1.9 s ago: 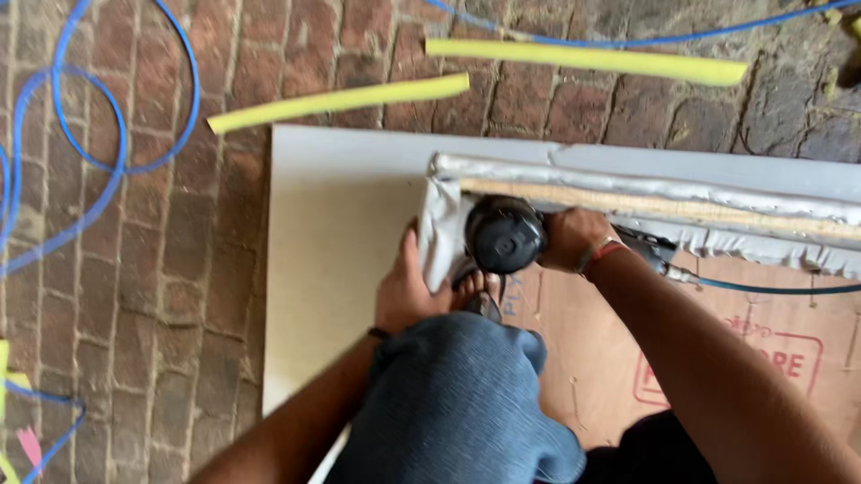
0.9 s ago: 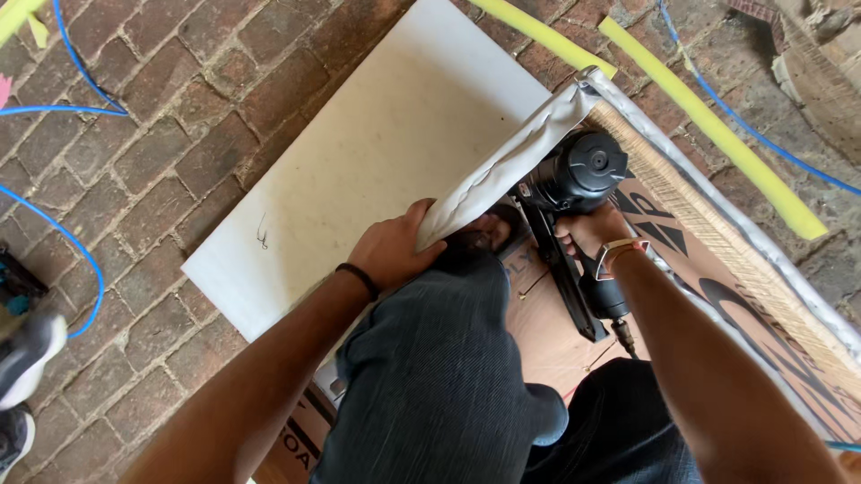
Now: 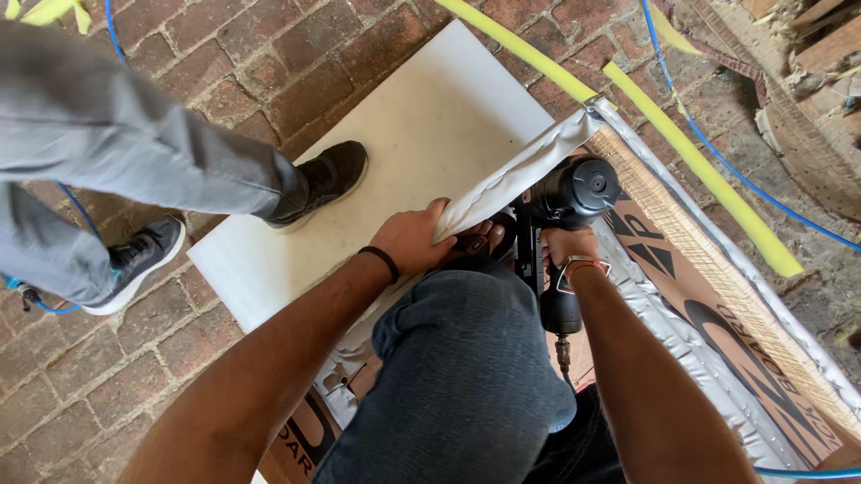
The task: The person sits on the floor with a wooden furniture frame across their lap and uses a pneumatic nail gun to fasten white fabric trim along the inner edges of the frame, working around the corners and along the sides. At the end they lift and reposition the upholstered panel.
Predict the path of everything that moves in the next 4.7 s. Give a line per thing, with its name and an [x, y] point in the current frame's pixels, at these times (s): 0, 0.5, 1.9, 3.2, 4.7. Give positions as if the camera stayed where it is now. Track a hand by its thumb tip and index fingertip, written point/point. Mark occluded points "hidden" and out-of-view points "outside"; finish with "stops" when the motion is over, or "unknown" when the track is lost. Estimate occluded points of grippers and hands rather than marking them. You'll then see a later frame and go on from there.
black pneumatic nail gun: [562, 219] [560, 226] [521, 248] [488, 254] [510, 305]
left hand: [451, 242]/[442, 201] [459, 237]/[448, 201] [404, 274]/[396, 233] [396, 265]/[378, 244] [416, 285]/[392, 213]
right hand: [544, 235]/[543, 243] [538, 249]/[537, 256] [504, 261]/[507, 269] [470, 282]/[472, 287] [494, 321]/[497, 322]

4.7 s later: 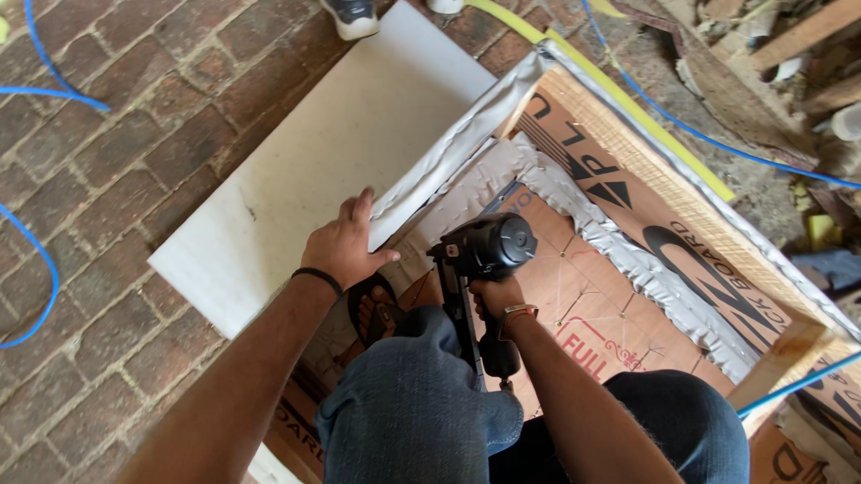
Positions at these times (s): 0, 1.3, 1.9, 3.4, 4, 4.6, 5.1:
black pneumatic nail gun: [484, 269] [581, 177] [576, 176] [527, 259] [533, 243] [535, 237] [539, 215]
left hand: [395, 256]/[364, 189] [404, 196]/[440, 148] [401, 199]/[441, 150] [401, 202]/[435, 152] [401, 198]/[435, 152] [401, 196]/[437, 150] [354, 246]/[332, 216]
right hand: [471, 286]/[474, 287] [578, 208]/[592, 209] [575, 206]/[591, 202] [527, 269]/[538, 254] [538, 265]/[553, 251] [540, 264]/[556, 243] [544, 249]/[561, 237]

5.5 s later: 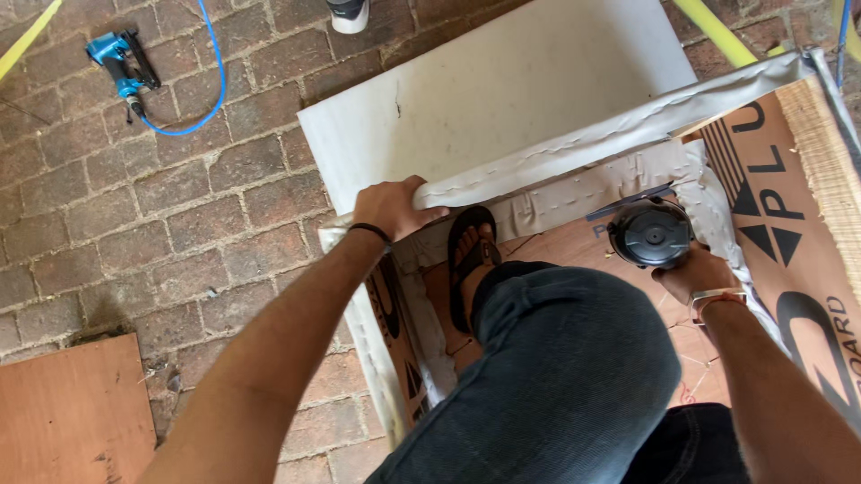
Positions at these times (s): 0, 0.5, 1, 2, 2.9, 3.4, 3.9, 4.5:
black pneumatic nail gun: [655, 239] [625, 220] [585, 210] [486, 206] [464, 185] [439, 188] [416, 187] [467, 151]
left hand: [449, 214]/[422, 183] [453, 215]/[429, 190] [378, 290]/[352, 254] [371, 310]/[337, 306] [372, 313]/[336, 315] [351, 312]/[348, 315] [354, 289]/[325, 284] [339, 252]/[326, 248]
right hand: [654, 273]/[674, 258] [635, 267]/[639, 262] [605, 248]/[613, 239] [500, 213]/[499, 200] [490, 202]/[496, 193] [459, 213]/[467, 208] [444, 202]/[451, 196] [488, 173]/[487, 167]

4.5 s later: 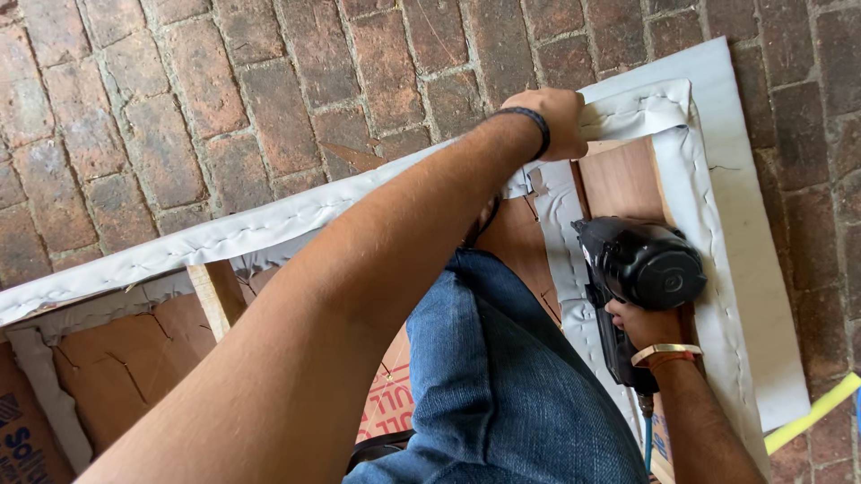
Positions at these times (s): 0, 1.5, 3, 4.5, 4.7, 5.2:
black pneumatic nail gun: [636, 282] [607, 235] [579, 206] [526, 214] [523, 213] [482, 218]
left hand: [574, 145]/[569, 122] [554, 148]/[543, 138] [528, 164]/[508, 137] [459, 184]/[441, 142] stops
right hand: [609, 304]/[612, 301] [583, 257]/[585, 265] [554, 230]/[552, 234] [496, 233]/[498, 236] [500, 234]/[501, 236] [450, 243]/[452, 248]

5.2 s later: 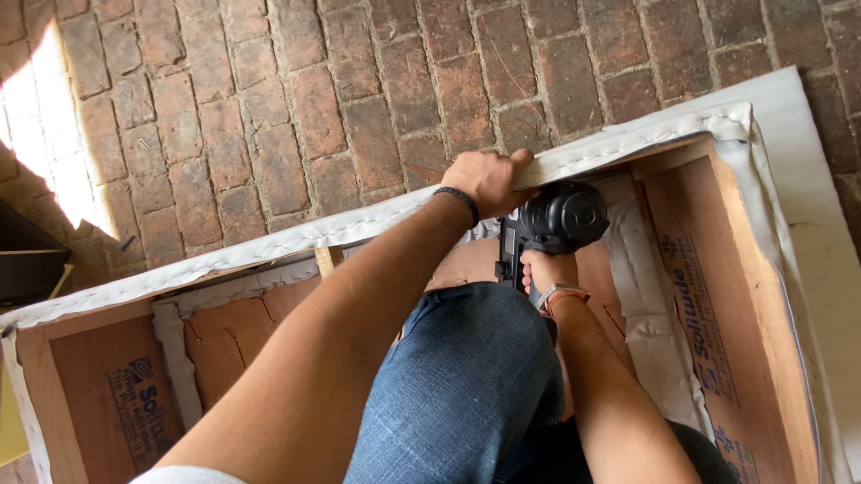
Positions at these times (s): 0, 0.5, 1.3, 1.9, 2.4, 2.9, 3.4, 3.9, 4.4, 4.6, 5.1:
black pneumatic nail gun: [552, 233] [550, 238] [715, 310] [697, 295] [731, 308] [518, 250] [505, 239] [505, 235] [498, 237] [496, 240] [479, 243]
left hand: [536, 192]/[519, 160] [533, 198]/[521, 160] [538, 203]/[522, 170] [534, 203]/[520, 170] [541, 204]/[528, 169] [408, 219]/[393, 192] [412, 218]/[397, 187] [414, 215]/[399, 182] [420, 211]/[397, 193] stops
right hand: [520, 255]/[522, 259] [521, 257]/[522, 264] [691, 338]/[699, 347] [676, 324]/[680, 332] [693, 327]/[694, 328] [505, 281]/[506, 287] [489, 269]/[492, 276] [486, 261]/[487, 266] [477, 260]/[477, 263] [474, 266]/[475, 271] [458, 268]/[460, 275]

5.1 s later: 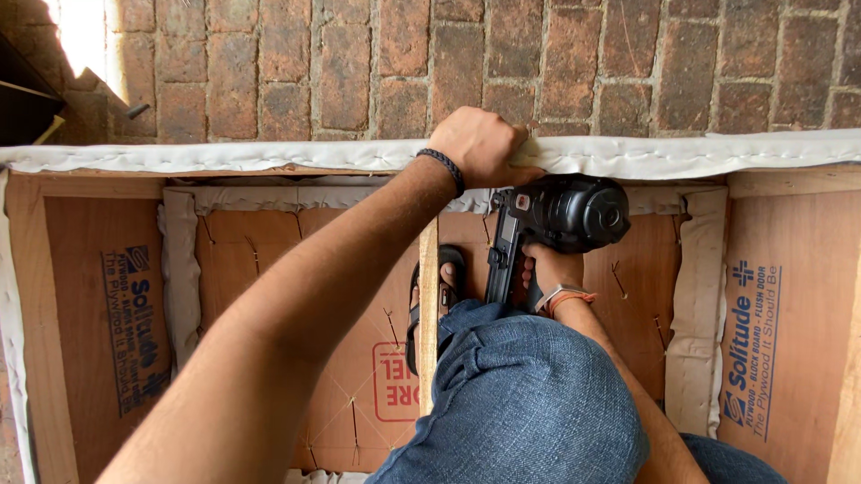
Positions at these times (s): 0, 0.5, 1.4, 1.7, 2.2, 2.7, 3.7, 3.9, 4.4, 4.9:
black pneumatic nail gun: [556, 226] [567, 226] [546, 217] [585, 230] [602, 249] [610, 247] [834, 398] [775, 398] [612, 357] [464, 358]
left hand: [540, 178]/[502, 152] [535, 179]/[500, 157] [537, 172]/[505, 143] [535, 176]/[503, 150] [536, 174]/[506, 146] [538, 167]/[514, 135] outside outside [29, 313]/[71, 301] [23, 262]/[65, 254]
right hand: [525, 246]/[524, 254] [533, 243]/[531, 250] [509, 238]/[508, 245] [548, 258]/[547, 265] [581, 273]/[584, 280] [576, 263]/[596, 281] [760, 419]/[775, 437] [704, 418]/[726, 444] [529, 399]/[571, 442] [399, 387]/[434, 383]

